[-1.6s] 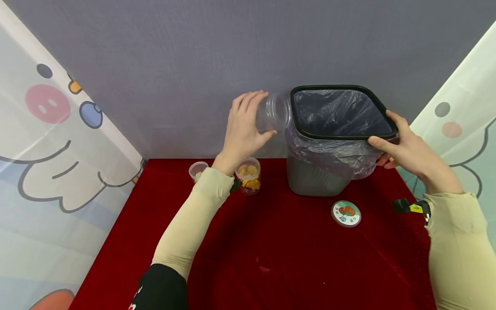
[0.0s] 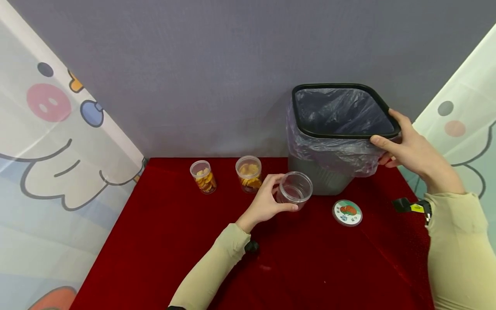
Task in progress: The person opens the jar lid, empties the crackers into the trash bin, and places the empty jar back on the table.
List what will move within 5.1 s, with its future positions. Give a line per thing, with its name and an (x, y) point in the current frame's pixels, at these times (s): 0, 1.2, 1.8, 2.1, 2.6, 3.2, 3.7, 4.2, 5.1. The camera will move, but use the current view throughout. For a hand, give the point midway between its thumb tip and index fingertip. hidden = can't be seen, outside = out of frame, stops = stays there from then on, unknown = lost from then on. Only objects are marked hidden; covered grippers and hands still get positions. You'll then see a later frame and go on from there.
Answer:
empty clear plastic jar: (293, 190) (318, 207) stops
wide clear jar of crackers: (250, 175) (250, 175) (250, 175) (250, 175) (250, 175) (248, 174) (249, 175) (250, 178) (264, 199)
translucent plastic jar lid: (249, 167) (249, 167) (249, 167) (249, 167) (249, 167) (248, 167) (249, 169) (249, 172) (263, 193)
left hand: (294, 193) (319, 209) (295, 197) (267, 181) (241, 170) (248, 173) (249, 175) (251, 179) (264, 202)
right hand: (388, 121) (389, 121) (389, 121) (388, 121) (389, 121) (389, 121) (392, 122) (399, 135) (354, 183)

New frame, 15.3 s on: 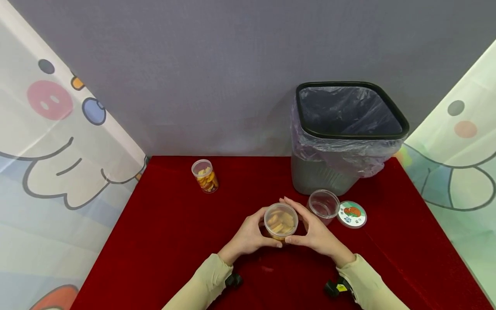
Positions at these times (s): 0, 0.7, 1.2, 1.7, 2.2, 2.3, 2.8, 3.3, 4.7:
translucent plastic jar lid: (281, 220) (281, 220) (281, 220) (281, 220) (282, 219) (281, 219) (281, 218) (282, 219) (299, 216)
right hand: (286, 221) (280, 224) (280, 224) (281, 223) (284, 222) (285, 222) (281, 224) (281, 222) (301, 221)

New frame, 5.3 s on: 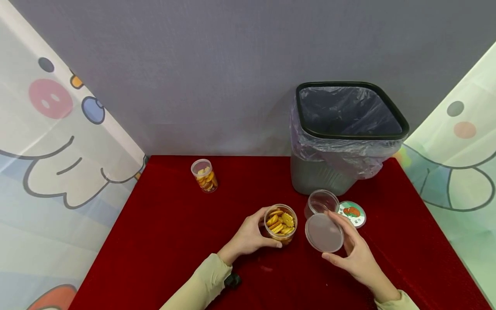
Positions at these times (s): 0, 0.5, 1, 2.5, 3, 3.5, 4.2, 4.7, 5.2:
translucent plastic jar lid: (324, 232) (346, 233) (346, 237) (344, 242) stops
right hand: (330, 238) (351, 238) (350, 240) (379, 203) (402, 160) (406, 131) (398, 127) (395, 126) (394, 127)

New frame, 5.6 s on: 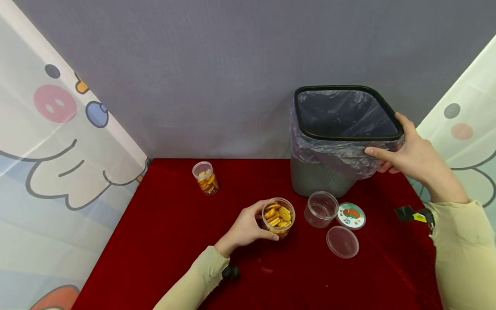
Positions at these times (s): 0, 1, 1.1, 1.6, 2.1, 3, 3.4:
wide clear jar of crackers: (277, 217) (263, 158) (264, 153) (266, 126) (276, 113) (292, 100) hidden
left hand: (278, 221) (264, 158) (264, 152) (267, 127) (277, 112) (292, 95) unknown

